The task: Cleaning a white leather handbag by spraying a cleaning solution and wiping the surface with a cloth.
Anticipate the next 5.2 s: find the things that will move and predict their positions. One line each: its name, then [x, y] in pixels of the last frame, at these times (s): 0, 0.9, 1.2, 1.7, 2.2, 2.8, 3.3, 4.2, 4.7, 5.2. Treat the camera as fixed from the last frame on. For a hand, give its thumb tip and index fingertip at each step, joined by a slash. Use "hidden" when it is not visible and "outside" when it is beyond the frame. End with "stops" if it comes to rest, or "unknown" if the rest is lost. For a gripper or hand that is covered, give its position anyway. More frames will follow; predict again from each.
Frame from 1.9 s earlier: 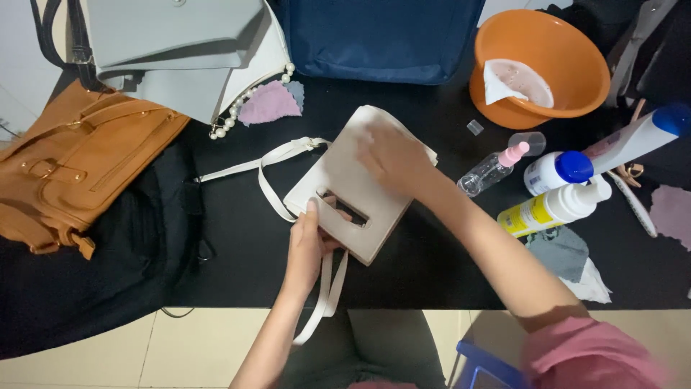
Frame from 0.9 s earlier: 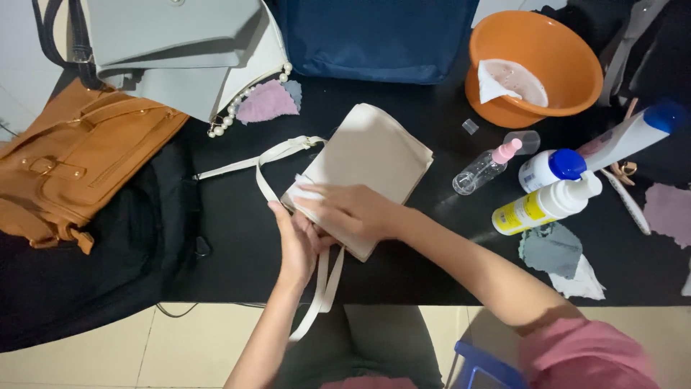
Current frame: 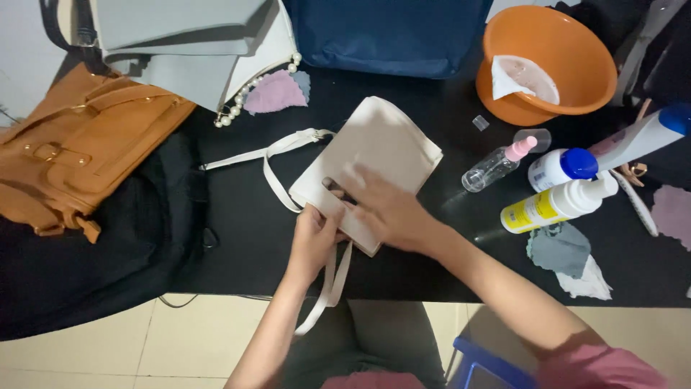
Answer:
white wiping cloth: [352, 176] [354, 170] [381, 124] [344, 139] [375, 152] [370, 100] [390, 121] [313, 172] [303, 179] [314, 197]
left hand: [340, 211]/[337, 199] [338, 205]/[339, 196] [340, 207]/[344, 196] [339, 206]/[341, 197] [340, 207]/[343, 197] [338, 207]/[342, 198] [337, 208]/[339, 197] [334, 210]/[335, 207] [275, 196]/[326, 177] [275, 205]/[332, 198]
right hand: [354, 213]/[340, 179] [349, 204]/[340, 175] [366, 155]/[366, 124] [343, 167]/[331, 144] [369, 178]/[359, 151] [348, 133]/[354, 99] [363, 162]/[371, 122] [327, 210]/[311, 211] [313, 224]/[287, 196] [327, 246]/[296, 214]

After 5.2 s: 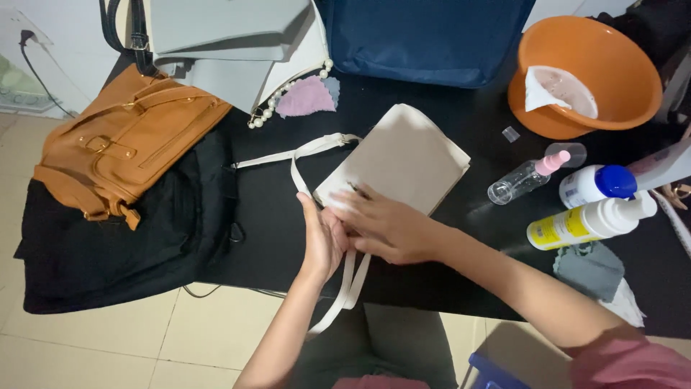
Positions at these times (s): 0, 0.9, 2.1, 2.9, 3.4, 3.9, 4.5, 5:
white wiping cloth: [339, 200] [437, 172] [432, 184] [397, 191] [389, 189] [384, 190] [398, 162] [380, 181]
left hand: [301, 205]/[355, 201] [360, 208]/[362, 192] stops
right hand: [350, 248]/[321, 215] [425, 212]/[424, 172] [423, 216]/[416, 187] [403, 228]/[381, 204] [398, 223]/[375, 203] [390, 223]/[367, 201] [396, 174]/[382, 157] [397, 181]/[373, 192]

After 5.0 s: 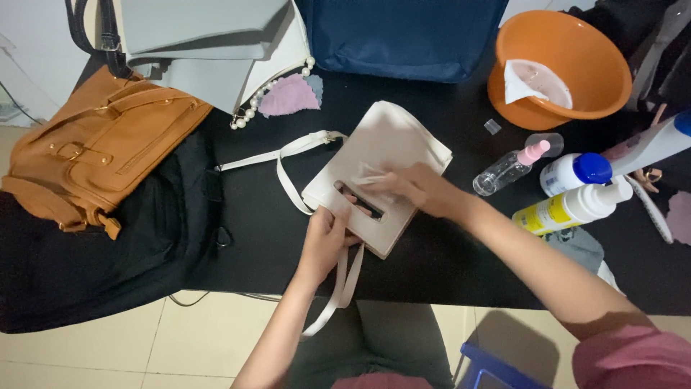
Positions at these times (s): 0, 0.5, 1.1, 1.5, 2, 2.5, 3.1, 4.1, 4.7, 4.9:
white wiping cloth: [368, 176] [311, 184] [409, 212] [389, 211] [376, 168] [370, 154] [339, 157] [320, 186] [404, 228] [425, 165]
left hand: [347, 208]/[355, 200] [282, 195]/[350, 185] [333, 192]/[358, 195] [355, 215]/[356, 198] [355, 211]/[358, 200] [354, 213]/[356, 200] [351, 215]/[351, 204] [279, 189]/[361, 186] [362, 215]/[361, 198] [361, 217]/[360, 199]
right hand: [385, 175]/[361, 188] [334, 193]/[305, 194] [421, 239]/[402, 220] [404, 240]/[377, 223] [376, 212]/[359, 179] [368, 189]/[356, 170] [350, 199]/[333, 166] [337, 202]/[308, 201] [424, 254]/[392, 239] [429, 202]/[418, 180]

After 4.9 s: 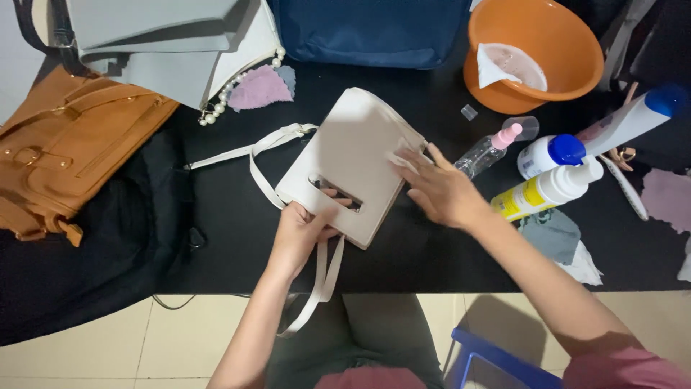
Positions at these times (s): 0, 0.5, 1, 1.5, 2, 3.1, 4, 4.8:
white wiping cloth: [401, 155] [390, 137] [361, 123] [352, 92] [284, 168] [365, 172] [360, 116] [313, 124]
right hand: [407, 191]/[394, 170] [372, 187]/[373, 146] [359, 159]/[340, 135] [337, 139]/[341, 102] [303, 184]/[279, 181] [369, 206]/[349, 177] [354, 154]/[348, 124] [314, 139]/[304, 140]

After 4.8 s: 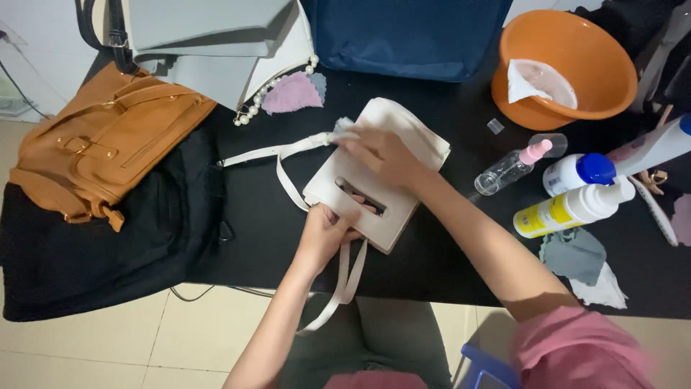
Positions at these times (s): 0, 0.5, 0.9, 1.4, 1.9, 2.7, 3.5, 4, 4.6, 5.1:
white wiping cloth: [344, 130] [323, 154] [336, 149] [387, 107] [413, 149] [391, 225] [362, 176] [362, 147] [348, 116] [341, 148]
right hand: [345, 144]/[334, 144] [337, 173]/[322, 167] [334, 168]/[321, 165] [381, 152]/[379, 122] [409, 178]/[399, 156] [410, 257]/[383, 239] [377, 215]/[354, 189] [370, 174]/[350, 146] [354, 160]/[342, 137] [352, 175]/[334, 162]

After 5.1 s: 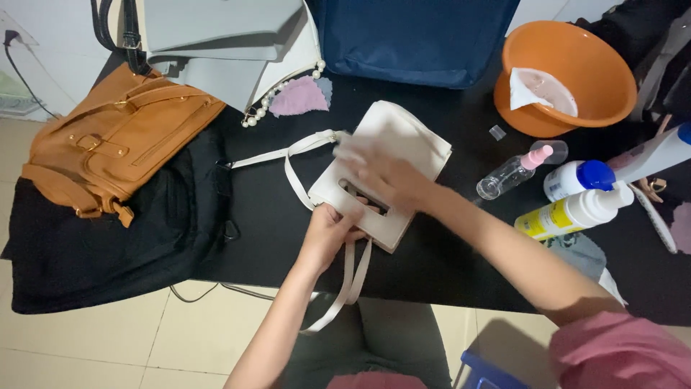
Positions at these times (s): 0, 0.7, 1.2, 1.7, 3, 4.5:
white wiping cloth: [348, 150] [409, 146] [399, 194] [386, 178] [372, 153] [426, 161]
right hand: [358, 177]/[340, 164] [402, 184]/[394, 154] [403, 229]/[396, 223] [384, 194]/[379, 189] [376, 172]/[358, 164] [429, 189]/[425, 179]

